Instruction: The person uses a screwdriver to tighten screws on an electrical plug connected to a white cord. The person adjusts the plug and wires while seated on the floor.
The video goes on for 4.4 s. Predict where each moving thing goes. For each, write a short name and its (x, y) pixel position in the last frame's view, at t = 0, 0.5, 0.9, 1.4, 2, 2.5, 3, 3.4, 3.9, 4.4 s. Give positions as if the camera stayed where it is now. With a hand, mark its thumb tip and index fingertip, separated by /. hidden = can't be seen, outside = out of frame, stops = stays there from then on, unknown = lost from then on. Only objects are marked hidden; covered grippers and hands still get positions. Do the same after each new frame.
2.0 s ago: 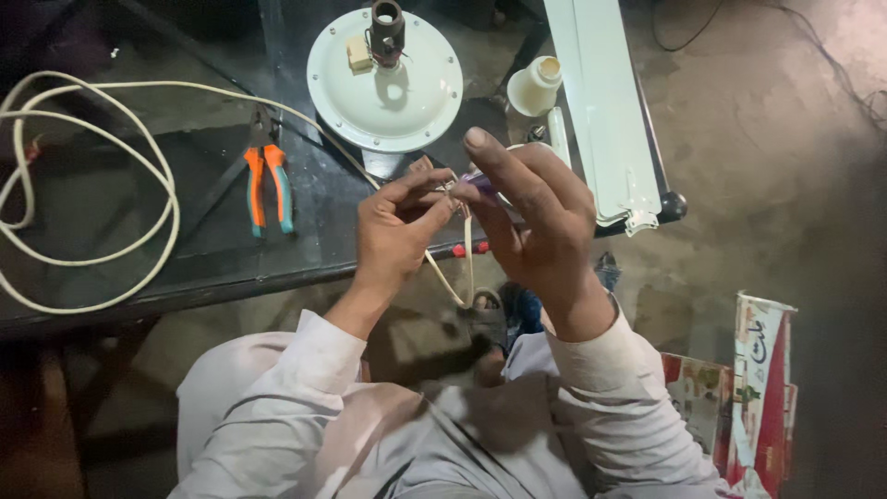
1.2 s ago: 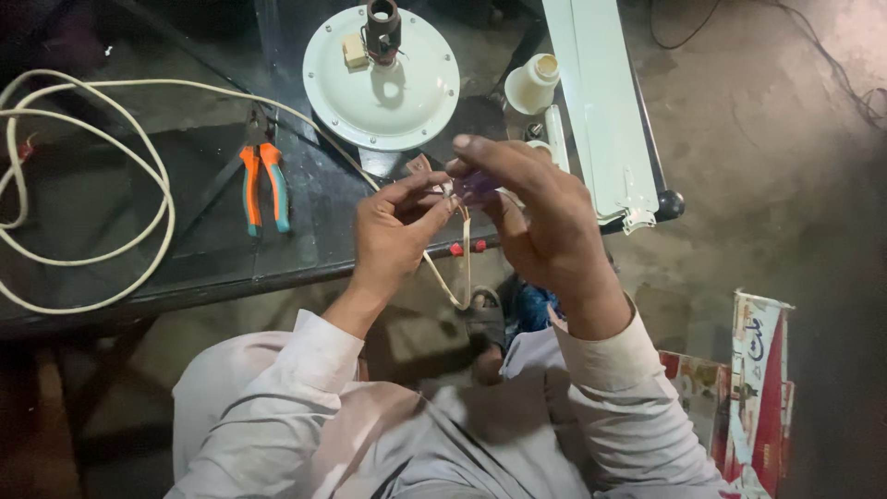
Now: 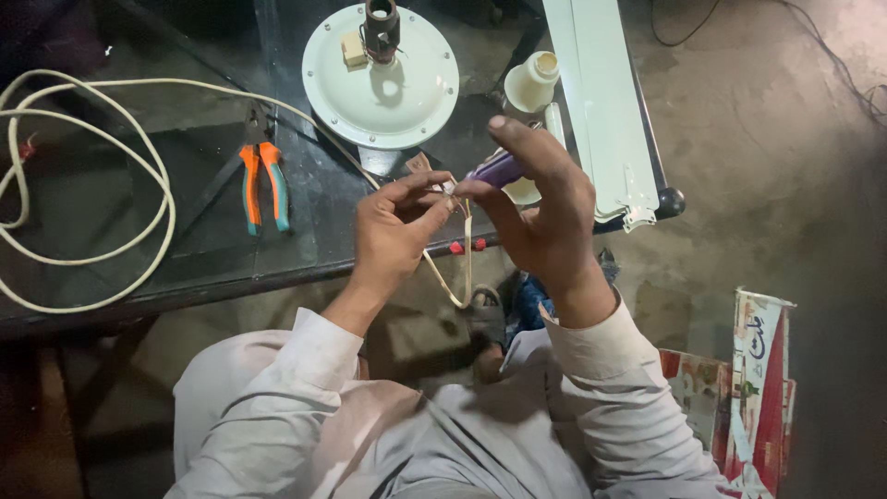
right hand: (463, 187)/(499, 126) (484, 170)/(508, 102) (478, 176)/(496, 104) (465, 185)/(491, 116) (468, 177)/(513, 120) (472, 179)/(492, 112) (458, 176)/(502, 119) (468, 178)/(500, 118) (483, 171)/(506, 116) (479, 177)/(499, 116)

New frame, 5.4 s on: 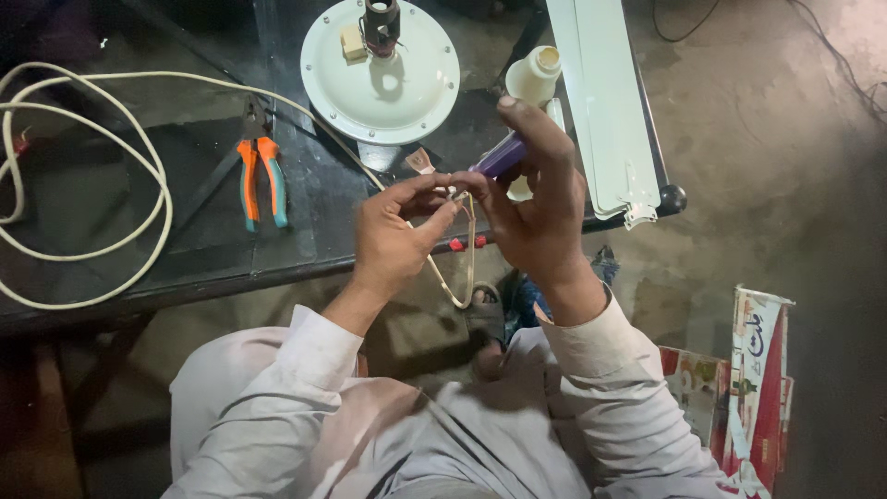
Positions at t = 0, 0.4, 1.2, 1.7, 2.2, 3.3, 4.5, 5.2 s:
purple-handled screwdriver: (499, 157) (498, 159) (500, 158) (496, 161) (481, 160) (501, 160) (485, 176) (495, 175)
electrical plug with white cord: (455, 193) (455, 195) (453, 189) (453, 193) (451, 189) (455, 192) (434, 181) (432, 178)
left hand: (454, 206)/(446, 178) (452, 207)/(446, 178) (453, 202)/(449, 177) (455, 204)/(457, 182) (449, 202)/(447, 179) (454, 207)/(450, 182) (415, 178)/(409, 168) (417, 181)/(417, 167)
right hand: (461, 175)/(515, 109) (465, 173)/(524, 110) (460, 177)/(523, 105) (462, 175)/(519, 110) (470, 179)/(490, 117) (471, 174)/(533, 108) (449, 188)/(447, 184) (447, 186)/(448, 182)

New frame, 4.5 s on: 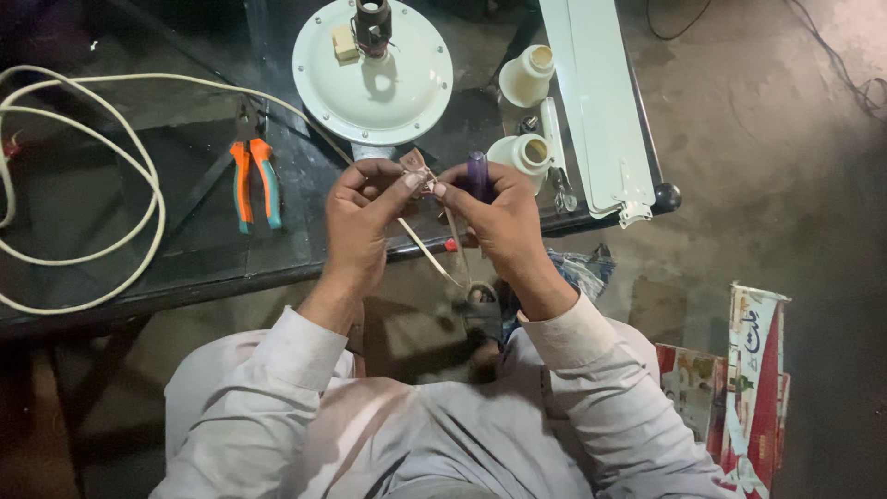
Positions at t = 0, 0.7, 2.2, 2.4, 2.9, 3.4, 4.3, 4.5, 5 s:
purple-handled screwdriver: (477, 176) (487, 175) (487, 173) (488, 174) (484, 175) (484, 174) (513, 126) (495, 130) (488, 163)
left hand: (408, 179)/(402, 170) (410, 182)/(410, 168) (422, 189)/(421, 172) (422, 189)/(420, 173) (426, 194)/(428, 177) (424, 194)/(425, 174) (433, 199)/(435, 166) (438, 204)/(437, 166) (437, 209)/(432, 148)
right hand: (441, 189)/(439, 185) (439, 186)/(440, 182) (446, 192)/(444, 192) (449, 191)/(449, 197) (446, 199)/(451, 203) (446, 196)/(449, 202) (501, 139)/(499, 93) (486, 151)/(484, 103) (446, 194)/(452, 165)

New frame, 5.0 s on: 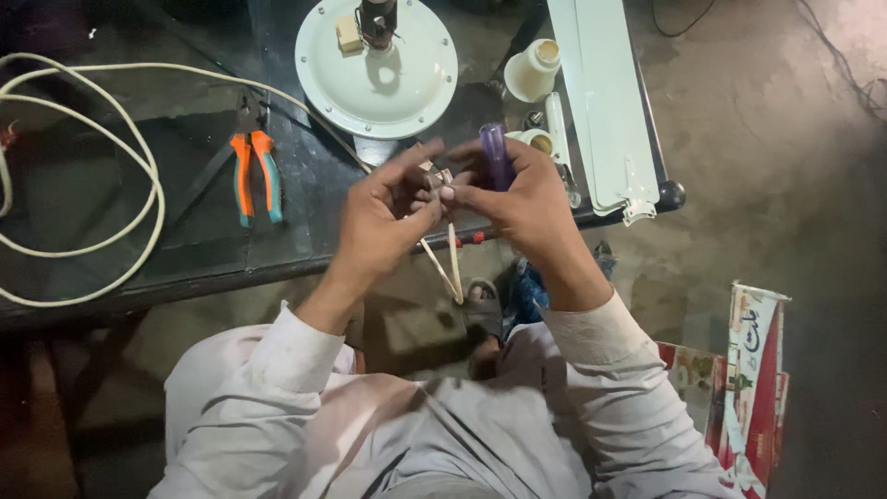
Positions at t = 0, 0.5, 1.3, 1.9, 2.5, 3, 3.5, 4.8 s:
purple-handled screwdriver: (495, 158) (504, 156) (507, 155) (512, 154) (507, 156) (509, 154) (505, 153) (518, 139)
left hand: (441, 204)/(437, 142) (440, 199)/(429, 141) (434, 192)/(419, 141) (441, 192)/(425, 141) (444, 196)/(433, 158) (442, 198)/(440, 170) stops
right hand: (452, 190)/(458, 160) (452, 180)/(454, 164) (449, 178)/(453, 170) (451, 176)/(455, 169) (449, 178)/(453, 171) (452, 179)/(454, 169) (463, 169)/(461, 158) (486, 150)/(526, 120)

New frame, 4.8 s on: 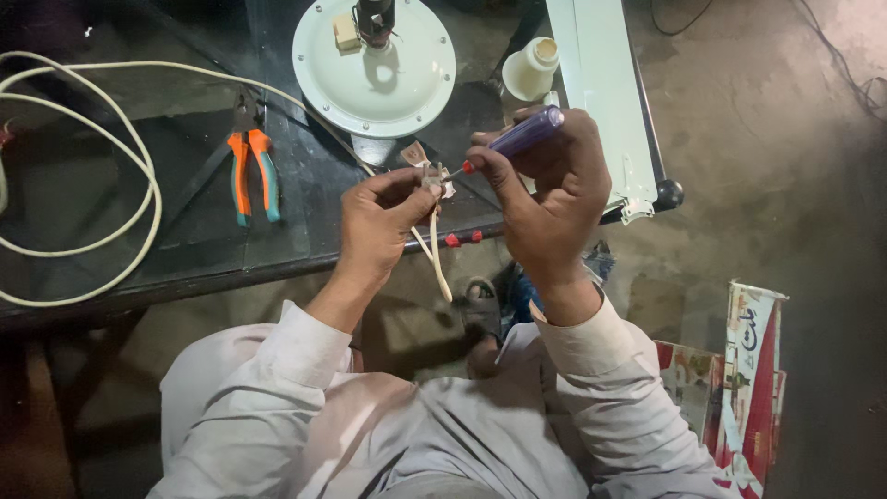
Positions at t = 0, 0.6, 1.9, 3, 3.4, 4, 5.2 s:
purple-handled screwdriver: (516, 140) (495, 158) (474, 165) (485, 166) (490, 167) stops
right hand: (483, 151)/(523, 121) (459, 172)/(537, 122) (459, 181)/(493, 128) (454, 171)/(505, 114) (449, 182)/(507, 119) (451, 180)/(508, 123) (457, 183)/(523, 124)

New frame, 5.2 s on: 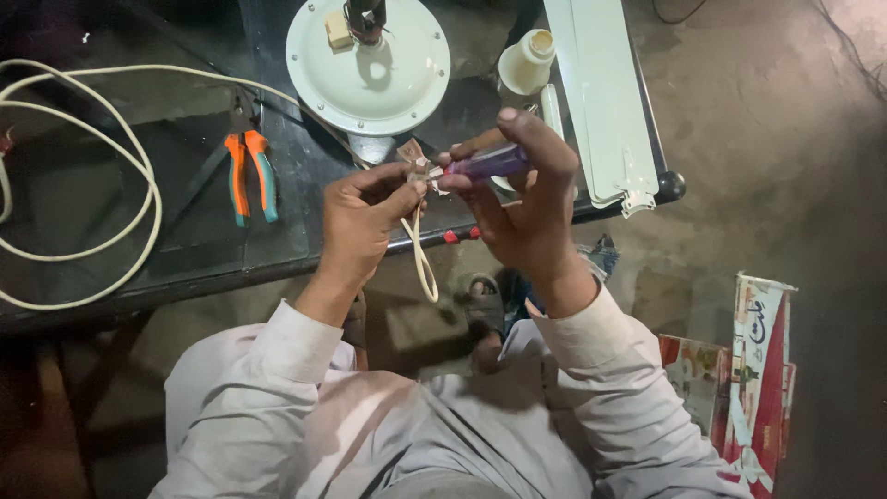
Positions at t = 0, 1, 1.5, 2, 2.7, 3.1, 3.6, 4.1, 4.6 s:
purple-handled screwdriver: (485, 164) (498, 167) (491, 163) (484, 167) (504, 148) (518, 154) (496, 165) (490, 171) (485, 187)
right hand: (447, 179)/(508, 117) (468, 167)/(548, 109) (472, 174)/(530, 85) (463, 178)/(493, 115) (463, 169)/(527, 117) (488, 162)/(562, 92) (467, 172)/(522, 109) (464, 176)/(519, 121) (467, 195)/(499, 158)

